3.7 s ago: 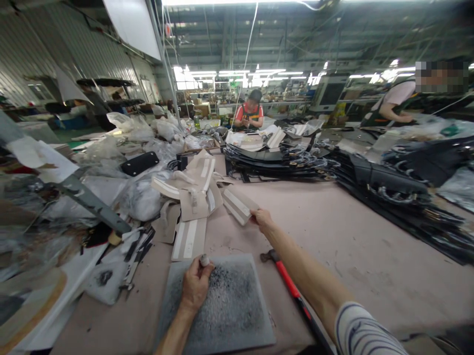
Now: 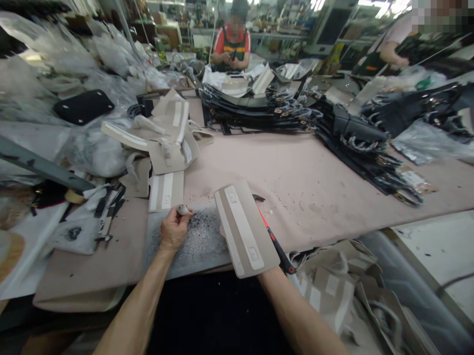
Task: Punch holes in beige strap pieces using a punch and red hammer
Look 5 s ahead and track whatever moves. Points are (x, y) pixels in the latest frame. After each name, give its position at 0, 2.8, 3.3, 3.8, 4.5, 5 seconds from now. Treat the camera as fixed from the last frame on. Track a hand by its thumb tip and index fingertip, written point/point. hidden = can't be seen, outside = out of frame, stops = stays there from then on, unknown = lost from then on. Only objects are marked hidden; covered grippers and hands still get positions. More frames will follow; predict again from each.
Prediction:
red-handled claw hammer: (274, 240) (274, 240) (266, 220) (268, 223) (258, 209) (253, 209)
metal hole punch: (181, 211) (202, 202) (206, 203) (208, 203) (213, 206) (213, 207)
left hand: (190, 212)/(188, 209) (209, 204)/(205, 198) (214, 204)/(210, 201) (215, 206)/(213, 203) (216, 210)/(219, 209) (216, 211)/(218, 210)

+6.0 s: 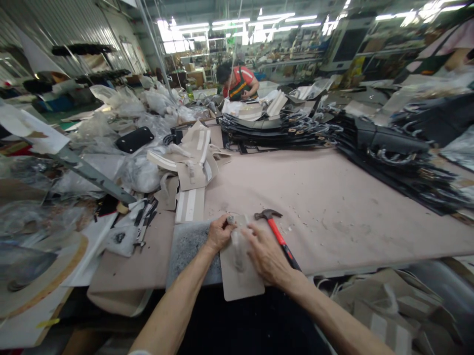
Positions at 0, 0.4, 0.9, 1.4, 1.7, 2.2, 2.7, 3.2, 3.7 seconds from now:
red-handled claw hammer: (282, 243) (282, 243) (282, 243) (282, 243) (282, 243) (282, 243) (282, 243) (283, 244) (275, 223)
metal hole punch: (230, 222) (204, 215) (204, 221) (204, 221) (203, 221) (213, 218) (225, 216) (227, 217) (231, 220)
beige panel with straps and handle: (241, 257) (242, 258) (255, 243) (267, 229) (243, 252) (237, 256) stops
left hand: (235, 225)/(236, 223) (214, 215)/(211, 215) (212, 222)/(209, 219) (211, 221)/(208, 219) (211, 221)/(208, 219) (220, 220)/(216, 214) (232, 217)/(230, 214) (233, 219)/(232, 216) (233, 224)/(236, 221)
right hand: (254, 250)/(244, 236) (251, 241)/(243, 238) unknown

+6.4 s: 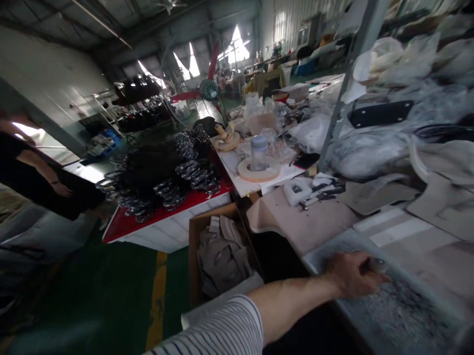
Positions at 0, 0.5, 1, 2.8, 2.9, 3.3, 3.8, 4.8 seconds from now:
metal hole punch: hidden (379, 271) (402, 242) hidden hidden (392, 239) (394, 239) outside
beige panel with straps and handle: hidden hidden hidden (453, 280) (462, 282) outside outside outside
bunch of beige strap panels: (444, 187) (444, 187) (444, 187) outside outside outside stops

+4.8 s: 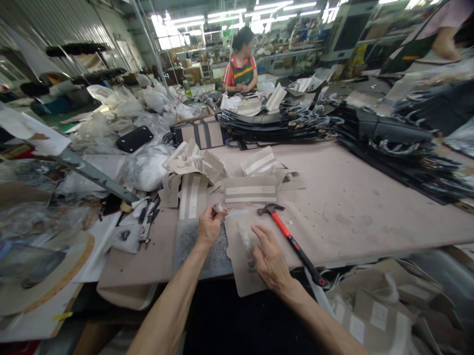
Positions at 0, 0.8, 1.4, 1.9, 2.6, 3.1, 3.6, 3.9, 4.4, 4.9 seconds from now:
red-handled claw hammer: (290, 239) (290, 239) (290, 239) (288, 242) (293, 197) (284, 231) (289, 238) stops
metal hole punch: (217, 210) (233, 213) (235, 213) (237, 217) (238, 217) (238, 218) (216, 205) (209, 197) (233, 210) (236, 211)
beige panel with straps and handle: (248, 254) (243, 251) (243, 250) (244, 252) (244, 252) (244, 252) (238, 252) (248, 250) stops
left hand: (225, 211)/(222, 208) (240, 214)/(236, 212) (240, 216)/(239, 214) (240, 221)/(243, 219) (240, 222)/(242, 220) (240, 222)/(242, 220) (224, 204)/(221, 205) (217, 198)/(214, 195) (239, 213)/(237, 210) (241, 216)/(242, 214)
right hand: (256, 246)/(251, 230) (238, 244)/(237, 240) (241, 244)/(240, 237) (281, 240)/(283, 241) (277, 204)/(280, 212) (279, 230)/(281, 230) (244, 244)/(241, 243) (241, 232)/(245, 228) (242, 233)/(246, 225) (284, 238)/(285, 236)

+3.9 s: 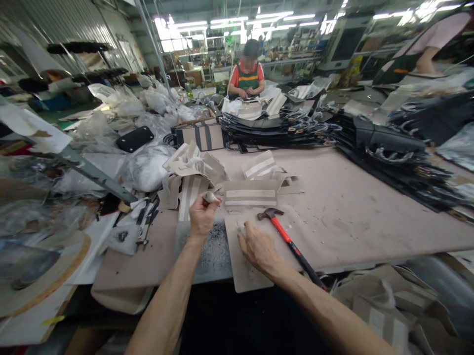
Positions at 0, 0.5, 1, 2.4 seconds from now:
red-handled claw hammer: (289, 242) (289, 242) (286, 239) (281, 234)
metal hole punch: (210, 198) (233, 212) (236, 213) (239, 218)
left hand: (218, 199)/(215, 197) (239, 215)/(237, 212) (240, 218)/(241, 216) (241, 222)/(243, 220)
right hand: (241, 234)/(245, 230) (242, 235)/(246, 227) (283, 241)/(284, 240) (276, 233)/(276, 231)

